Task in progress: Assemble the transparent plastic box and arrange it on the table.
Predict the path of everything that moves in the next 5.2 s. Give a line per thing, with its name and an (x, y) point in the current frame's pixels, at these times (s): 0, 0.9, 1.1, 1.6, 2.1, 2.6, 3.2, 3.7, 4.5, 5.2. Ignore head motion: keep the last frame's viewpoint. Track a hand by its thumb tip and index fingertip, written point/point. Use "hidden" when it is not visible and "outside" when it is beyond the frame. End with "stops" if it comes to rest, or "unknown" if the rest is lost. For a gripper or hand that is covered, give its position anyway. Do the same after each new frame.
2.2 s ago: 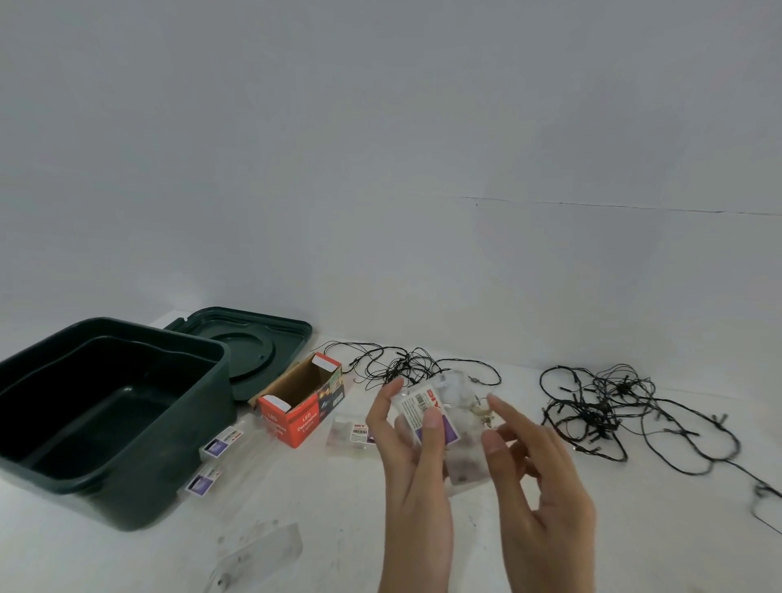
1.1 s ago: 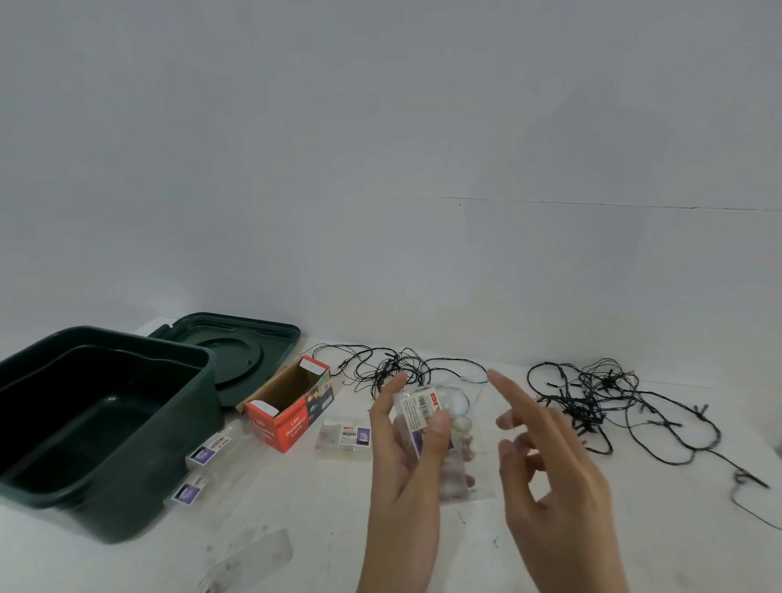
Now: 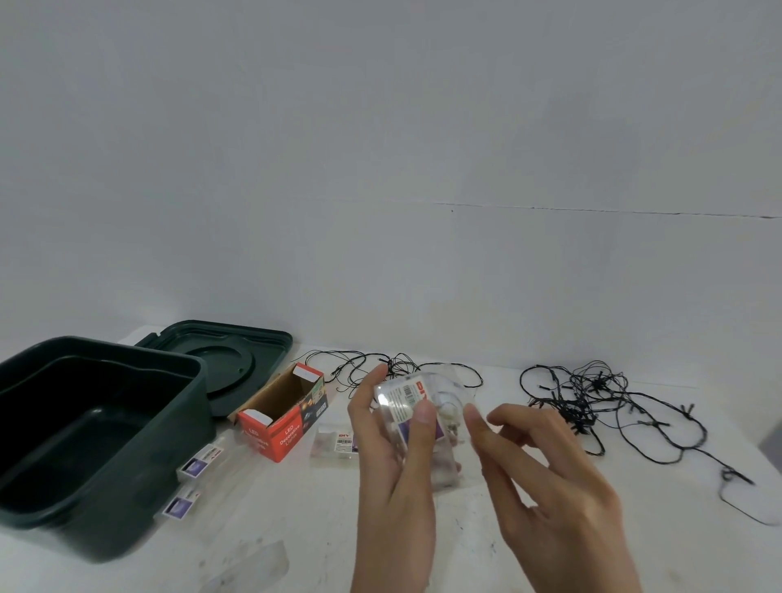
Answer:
clear plastic packet with fairy lights and purple label: (424, 430) (451, 437) (450, 445) (419, 458) (403, 438) stops
clear battery pack with thin light wire: hidden (401, 559) (401, 559) (401, 559) (401, 559) (401, 559) (395, 583) (441, 585) (584, 480) (542, 591)
left hand: (429, 395)/(404, 352) (466, 473)/(414, 359) (449, 479)/(429, 378) (409, 490)/(373, 406) (380, 508)/(363, 455) (383, 527)/(370, 480) outside/(402, 544) (411, 582)/(414, 542) (520, 492)/(546, 473) (494, 493)/(506, 517)
right hand: (485, 431)/(465, 410) (466, 489)/(475, 360) (474, 491)/(459, 368) (420, 488)/(404, 431) (397, 453)/(405, 431) (414, 473)/(400, 446) (422, 555)/(384, 523) (459, 587)/(448, 532) (544, 434)/(586, 417) (541, 513)/(528, 450)

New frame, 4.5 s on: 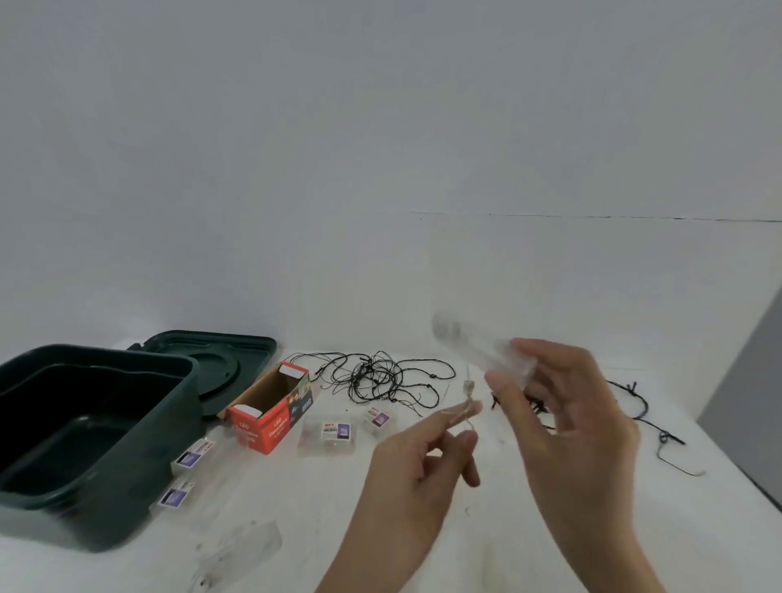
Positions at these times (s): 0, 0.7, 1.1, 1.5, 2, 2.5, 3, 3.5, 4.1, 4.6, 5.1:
clear battery pack with thin light wire: (483, 348) (451, 388) (441, 329) (415, 433) (469, 409) (513, 382) (568, 460) (571, 373) (548, 498) (476, 350) (492, 341)
left hand: (473, 424)/(491, 405) (452, 421)/(461, 437) (426, 445)/(447, 443) (427, 415)/(445, 412) (440, 414)/(449, 417) (474, 444)/(496, 433) (474, 401)/(498, 412) (481, 423)/(513, 419) (467, 382)/(485, 396) (446, 404)/(472, 390) (447, 388)/(471, 399)
right hand: (486, 371)/(513, 353) (480, 417)/(474, 383) (472, 357)/(466, 330) (469, 419)/(439, 384) (478, 397)/(446, 376) (515, 387)/(510, 353) (531, 436)/(509, 425) (556, 395)/(543, 349) (524, 446)/(485, 423) (480, 380)/(485, 346) (502, 369)/(475, 353)

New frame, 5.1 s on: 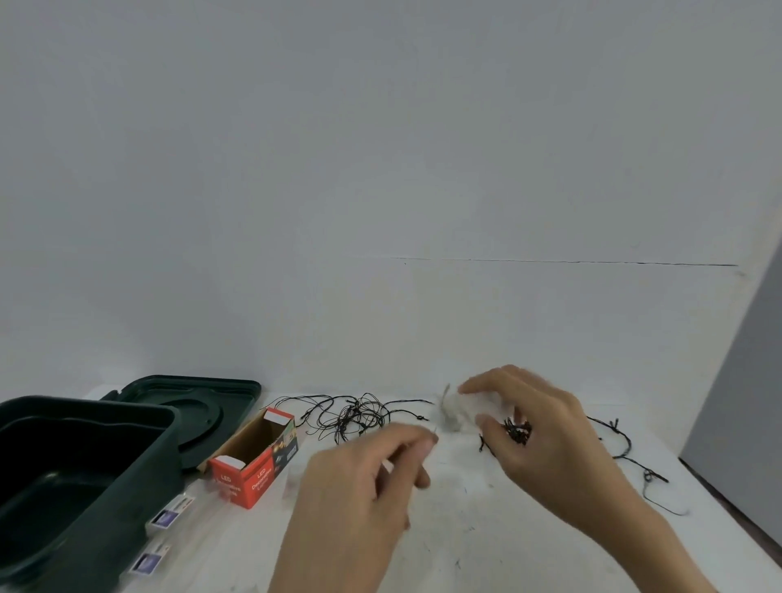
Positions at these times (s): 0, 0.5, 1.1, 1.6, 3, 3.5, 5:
clear battery pack with thin light wire: (470, 410) (467, 368) (491, 472) (493, 346) (458, 377) (516, 240) (484, 239)
left hand: (433, 443)/(456, 454) (446, 448)/(470, 434) (465, 416)/(478, 430) (448, 434)/(473, 431) (412, 296)/(409, 298) (423, 341)/(447, 351) (429, 318)/(439, 330)
right hand: (485, 419)/(459, 405) (473, 390)/(491, 361) (524, 461)/(493, 432) (495, 366)/(508, 352) (460, 388)/(453, 366) (536, 262)/(570, 248) (495, 259)/(493, 240)

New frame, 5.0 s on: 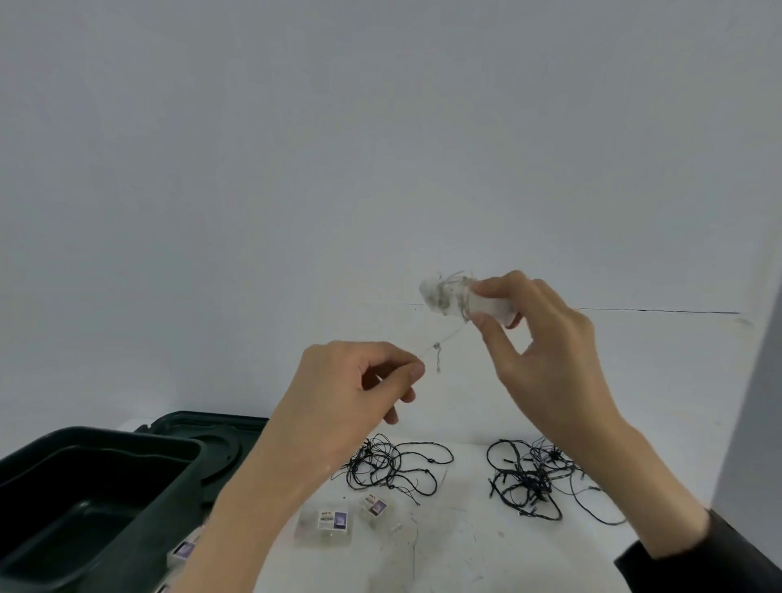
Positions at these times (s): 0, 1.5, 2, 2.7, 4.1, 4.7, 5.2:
clear battery pack with thin light wire: (467, 298) (443, 354) (435, 342) (370, 427) (318, 532) (370, 409) (435, 407)
clear plastic packet with purple label: (187, 547) (187, 547) (187, 547) (187, 547) (219, 528) (328, 424) (391, 406)
left hand: (422, 363)/(431, 373) (430, 310)/(428, 318) (431, 340)/(437, 325) (370, 427)/(381, 425) (237, 538)/(191, 501) (388, 469)/(316, 397) (376, 386)/(383, 356)
right hand: (478, 314)/(474, 299) (452, 361)/(451, 336) (469, 354)/(457, 319) (375, 427)/(368, 401) (319, 531)/(315, 525) (381, 413)/(366, 401) (442, 403)/(436, 393)

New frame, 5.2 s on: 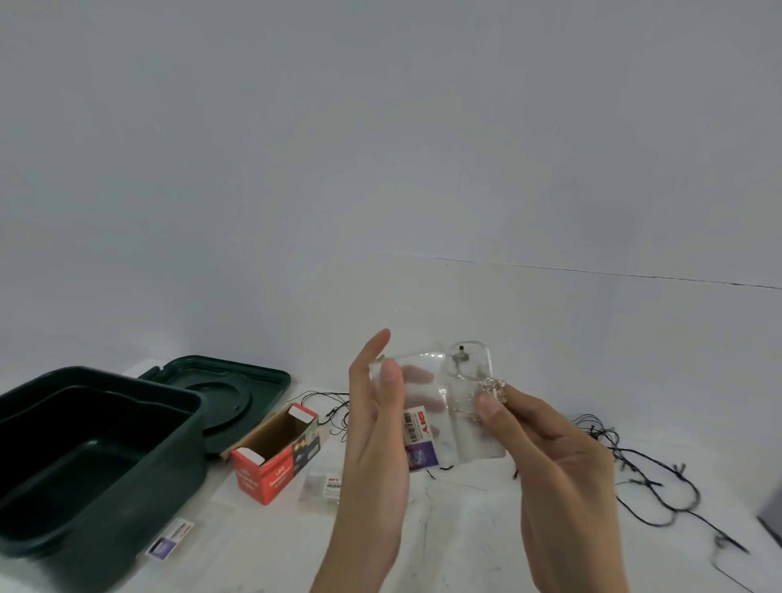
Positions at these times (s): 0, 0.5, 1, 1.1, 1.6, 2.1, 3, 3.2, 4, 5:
clear battery pack with thin light wire: (474, 401) (439, 412) (427, 415) (429, 416) (425, 427) (417, 433) (419, 419) (415, 414) (399, 404) (397, 390)
clear plastic packet with purple label: (415, 411) (417, 411) (409, 414) (412, 414) (417, 430) (425, 437) (448, 429) (445, 421) (420, 407) (413, 395)
left hand: (395, 366)/(406, 325) (393, 363)/(406, 330) (389, 366)/(405, 331) (391, 367)/(407, 334) (391, 378)/(406, 337) (417, 384)/(414, 340) (455, 395)/(422, 348) (447, 388)/(413, 344) (423, 374)/(395, 337) (425, 353)/(401, 333)
right hand: (487, 401)/(476, 380) (461, 408)/(437, 392) (451, 430)/(463, 377) (433, 422)/(470, 373) (440, 429)/(424, 399) (453, 438)/(422, 391) (482, 436)/(445, 406) (491, 449)/(431, 437) (448, 424)/(442, 392) (468, 397)/(457, 376)

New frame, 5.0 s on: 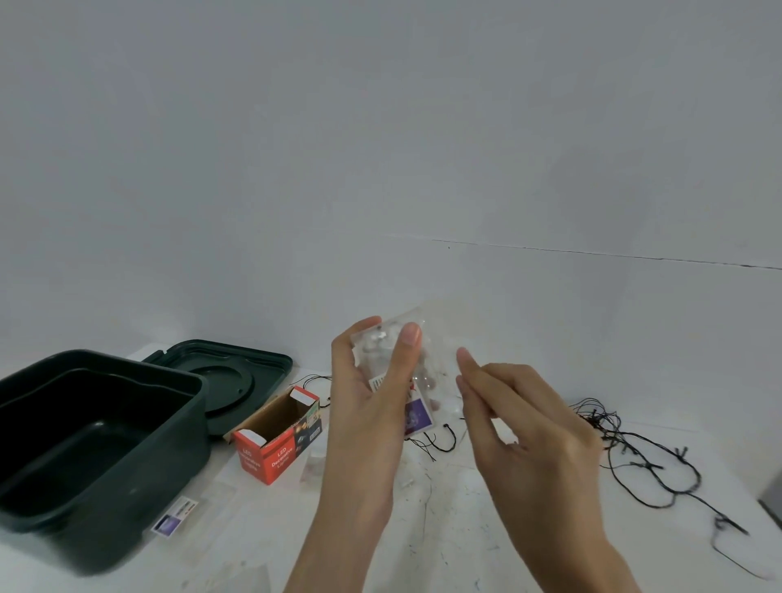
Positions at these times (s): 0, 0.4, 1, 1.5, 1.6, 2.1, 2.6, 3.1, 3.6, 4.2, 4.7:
clear battery pack with thin light wire: (393, 370) (388, 372) (390, 375) (389, 374) (390, 375) (410, 385) (398, 382) (399, 382) (424, 421) (391, 471) (358, 530)
clear plastic packet with purple label: (406, 373) (400, 370) (402, 375) (402, 373) (402, 374) (421, 385) (411, 382) (409, 383) (433, 416) (397, 468) (365, 529)
left hand: (422, 332)/(399, 313) (413, 324)/(388, 306) (412, 324)/(395, 307) (410, 328)/(391, 312) (408, 329)/(392, 315) (424, 346)/(414, 319) (415, 338)/(404, 314) (417, 344)/(402, 317) (455, 441)/(410, 332) (391, 509)/(382, 433) (325, 544)/(317, 473)
right hand: (466, 378)/(455, 357) (464, 379)/(452, 355) (474, 380)/(465, 358) (467, 402)/(428, 362) (461, 409)/(433, 357) (476, 366)/(476, 325) (483, 368)/(468, 340) (474, 413)/(437, 329) (429, 463)/(455, 330) (413, 502)/(409, 399) (370, 550)/(360, 496)

